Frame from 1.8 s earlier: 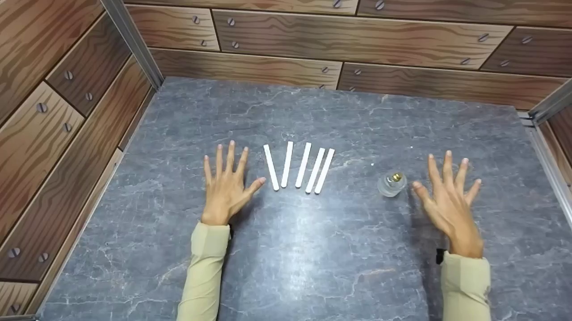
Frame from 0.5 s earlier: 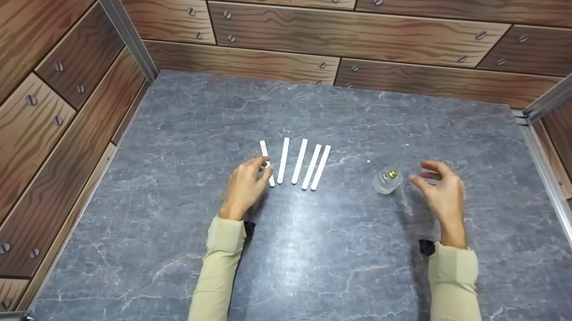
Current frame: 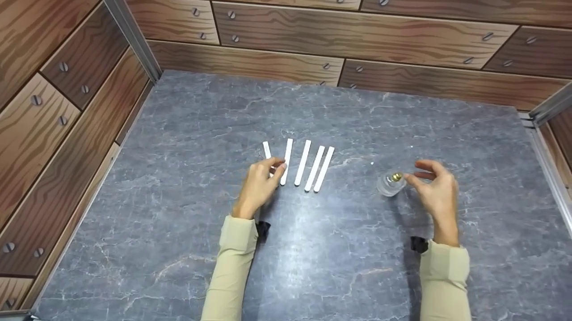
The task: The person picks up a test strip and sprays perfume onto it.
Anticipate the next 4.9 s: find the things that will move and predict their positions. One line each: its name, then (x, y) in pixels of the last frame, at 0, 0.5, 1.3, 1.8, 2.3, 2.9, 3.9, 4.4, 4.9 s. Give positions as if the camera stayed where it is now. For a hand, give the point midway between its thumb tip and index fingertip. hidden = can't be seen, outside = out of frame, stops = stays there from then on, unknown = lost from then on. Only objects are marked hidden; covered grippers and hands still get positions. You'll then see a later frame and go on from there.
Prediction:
white paper test strip: (315, 169) (315, 169) (315, 169) (315, 169) (316, 165) (320, 167) (330, 159) stops
left hand: (295, 168) (307, 169) (318, 170) (324, 170) (323, 174) (322, 176) (326, 185) stops

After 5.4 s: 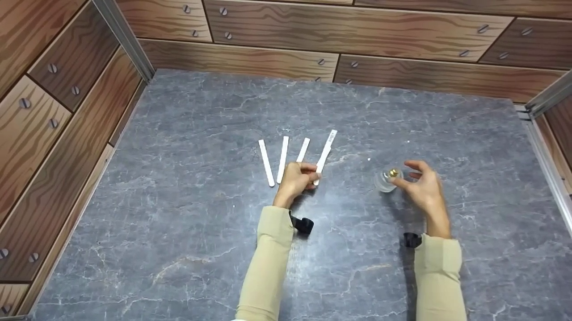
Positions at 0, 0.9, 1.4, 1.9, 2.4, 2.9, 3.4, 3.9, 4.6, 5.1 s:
white paper test strip: (324, 158) (323, 155) (322, 156) (322, 157) (323, 158) (323, 160) (324, 161) (326, 164) (338, 171) (340, 170)
glass perfume bottle with gold sprayer: (387, 180) (387, 180) (390, 179) (391, 178) (390, 177) (398, 175) (395, 177) (397, 172) (387, 173) (384, 174)
left hand: (327, 177) (328, 175) (328, 178) (330, 179) (329, 181) (329, 183) (330, 184) (328, 187) (336, 190) (337, 189)
right hand: (403, 175) (397, 176) (393, 178) (392, 175) (394, 171) (400, 164) (391, 170) (392, 165) (384, 169) (382, 171)

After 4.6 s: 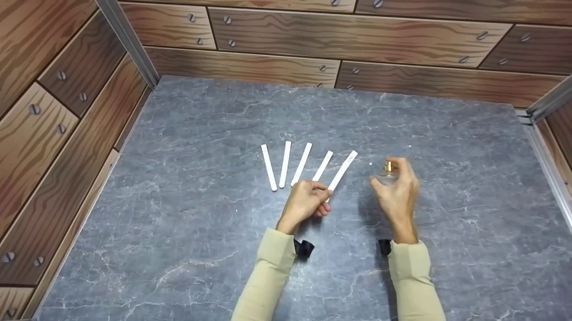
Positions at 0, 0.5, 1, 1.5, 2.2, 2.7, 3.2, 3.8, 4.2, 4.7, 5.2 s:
white paper test strip: (340, 176) (342, 175) (343, 176) (341, 175) (343, 176) (341, 174) (345, 164) (354, 152) (354, 151) (350, 142) (350, 142)
glass perfume bottle with gold sprayer: (389, 177) (386, 178) (386, 178) (384, 178) (382, 178) (383, 178) (392, 176) (395, 175) (399, 176) stops
left hand: (338, 195) (339, 194) (341, 196) (340, 194) (341, 196) (341, 194) (345, 184) (358, 174) (360, 172) (349, 158) (338, 160)

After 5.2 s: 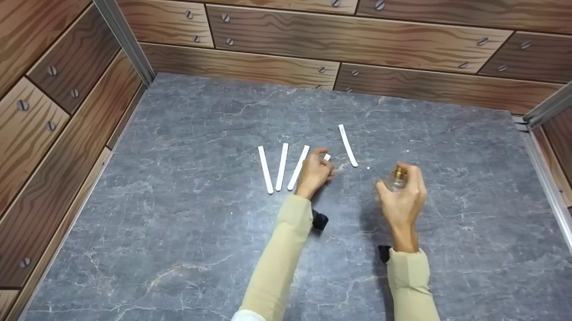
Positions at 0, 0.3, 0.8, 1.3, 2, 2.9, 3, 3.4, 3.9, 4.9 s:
white paper test strip: (326, 158) (326, 158) (326, 158) (326, 158) (326, 158) (326, 158) (326, 158) (331, 170) (331, 167) (355, 160)
left hand: (336, 163) (328, 169) (317, 172) (312, 177) (313, 182) (315, 184) (314, 184) (316, 190) (315, 190) (333, 187)
right hand: (393, 177) (395, 177) (398, 177) stops

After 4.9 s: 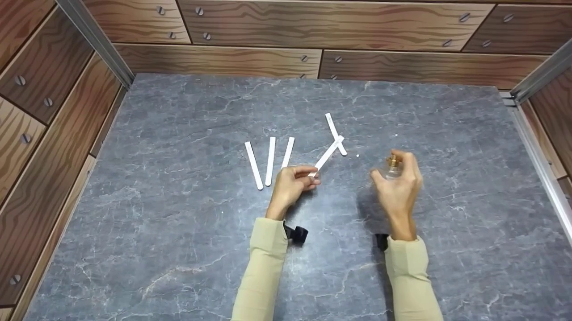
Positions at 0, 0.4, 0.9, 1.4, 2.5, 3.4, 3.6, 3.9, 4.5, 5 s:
white paper test strip: (325, 157) (328, 159) (334, 159) (337, 162) (339, 163) (339, 162) (339, 162) (338, 162) (330, 160) (326, 149)
left hand: (323, 178) (328, 178) (334, 184) (337, 185) (338, 186) (338, 186) (338, 186) (337, 186) (333, 181) (331, 170)

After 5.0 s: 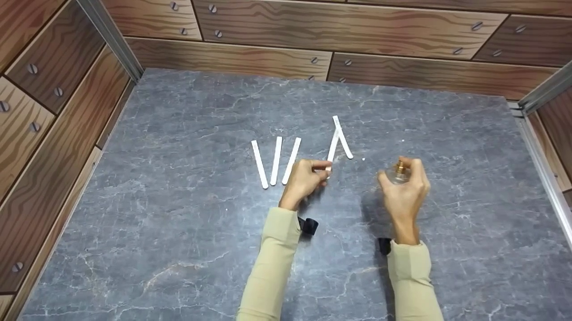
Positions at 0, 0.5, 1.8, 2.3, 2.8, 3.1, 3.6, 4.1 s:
white paper test strip: (333, 151) (331, 140) (323, 137) (320, 134) stops
left hand: (337, 173) (335, 165) (334, 156) (331, 152) (322, 150) (315, 154) (310, 154) (300, 155)

